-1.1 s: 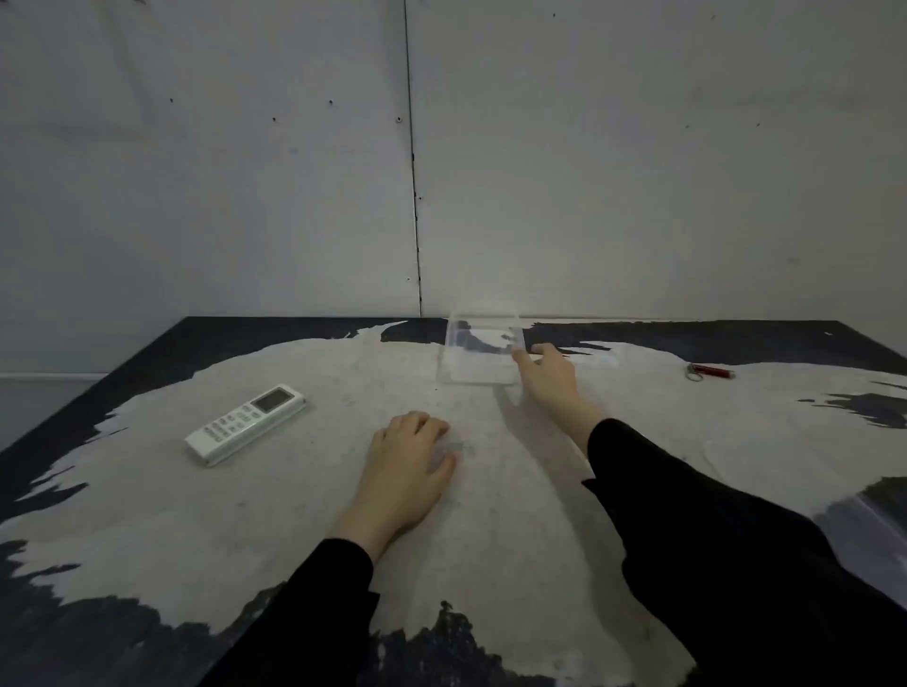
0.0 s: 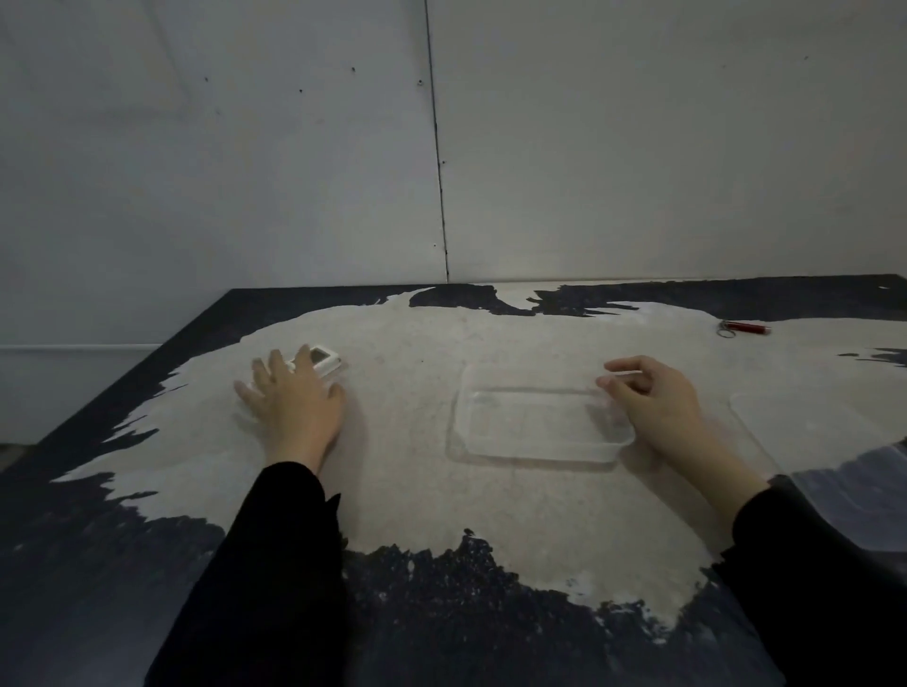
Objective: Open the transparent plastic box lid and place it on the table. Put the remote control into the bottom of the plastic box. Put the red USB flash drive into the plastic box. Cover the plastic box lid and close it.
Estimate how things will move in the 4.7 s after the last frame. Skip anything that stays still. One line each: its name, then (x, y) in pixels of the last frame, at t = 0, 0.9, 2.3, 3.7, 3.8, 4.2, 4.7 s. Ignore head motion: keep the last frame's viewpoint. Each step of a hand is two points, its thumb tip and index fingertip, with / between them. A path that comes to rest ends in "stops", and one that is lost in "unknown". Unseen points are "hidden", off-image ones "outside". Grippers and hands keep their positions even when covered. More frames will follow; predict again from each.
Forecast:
white remote control: (300, 382) (515, 410) (532, 433) stops
red USB flash drive with key ring: (744, 327) (744, 327) (647, 330) (529, 399) (532, 400) stops
transparent plastic lid: (843, 465) (843, 465) (843, 465) (843, 465) (843, 465) (897, 502) (796, 401)
left hand: (332, 386)/(304, 354) (518, 418)/(533, 391) (532, 413)/(539, 400) (490, 381)/(484, 396) (487, 381)/(483, 389) (546, 385)/(549, 373) (568, 386)/(575, 353)
right hand: (602, 378)/(604, 368) (598, 379)/(591, 364) (655, 331)/(642, 324) (548, 388)/(536, 386) (550, 386)/(539, 382) (706, 422)/(738, 423) (734, 359)/(724, 362)

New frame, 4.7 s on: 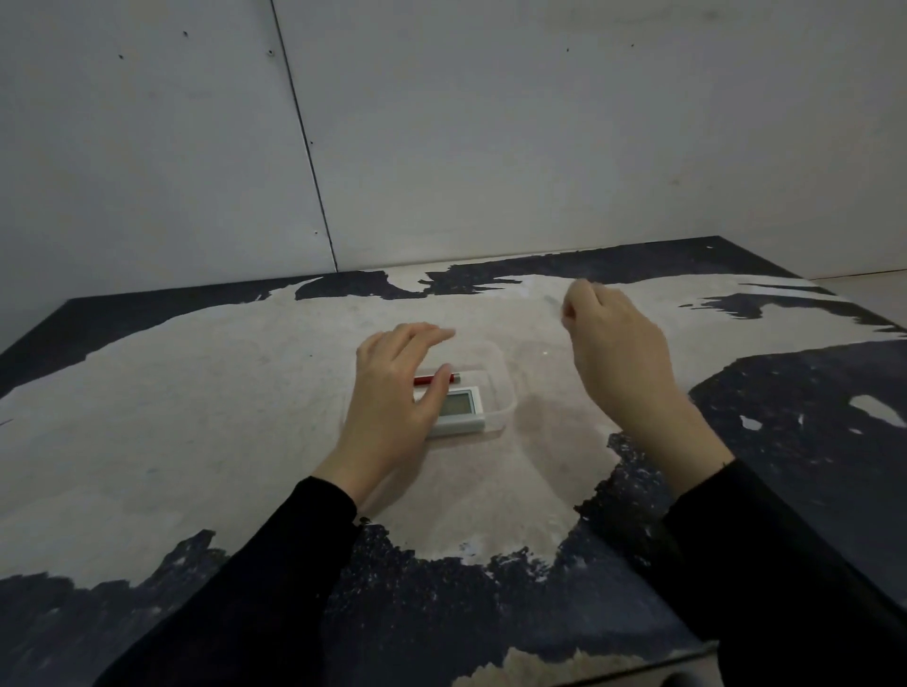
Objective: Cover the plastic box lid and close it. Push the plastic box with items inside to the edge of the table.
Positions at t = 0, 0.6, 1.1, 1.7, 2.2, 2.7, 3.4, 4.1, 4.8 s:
transparent plastic box: (439, 394) (439, 394) (439, 394) (439, 394) (439, 394) (439, 394) (422, 401) (532, 306) (603, 240)
white remote control: (434, 411) (434, 411) (434, 411) (434, 411) (434, 411) (434, 411) (424, 409) (525, 321) (596, 254)
red USB flash drive with key ring: (432, 380) (432, 380) (432, 380) (432, 380) (432, 380) (432, 380) (429, 379) (527, 302) (598, 242)
transparent plastic lid: (609, 347) (398, 292) (416, 380) (407, 384) (414, 383) (417, 393) (406, 393) (543, 276) (610, 214)
left hand: (447, 361)/(452, 328) (359, 308)/(366, 302) (374, 365)/(346, 351) (374, 365)/(363, 329) (418, 386)/(419, 354) (434, 389)/(418, 344) (399, 369)/(406, 352) (507, 350)/(505, 319) (598, 279)/(579, 252)
right hand: (589, 318)/(580, 322) (501, 307)/(516, 261) (494, 360)/(499, 335) (458, 386)/(468, 345) (459, 389)/(467, 347) (463, 394)/(466, 347) (440, 362)/(445, 339) (557, 349)/(562, 334) (601, 279)/(618, 253)

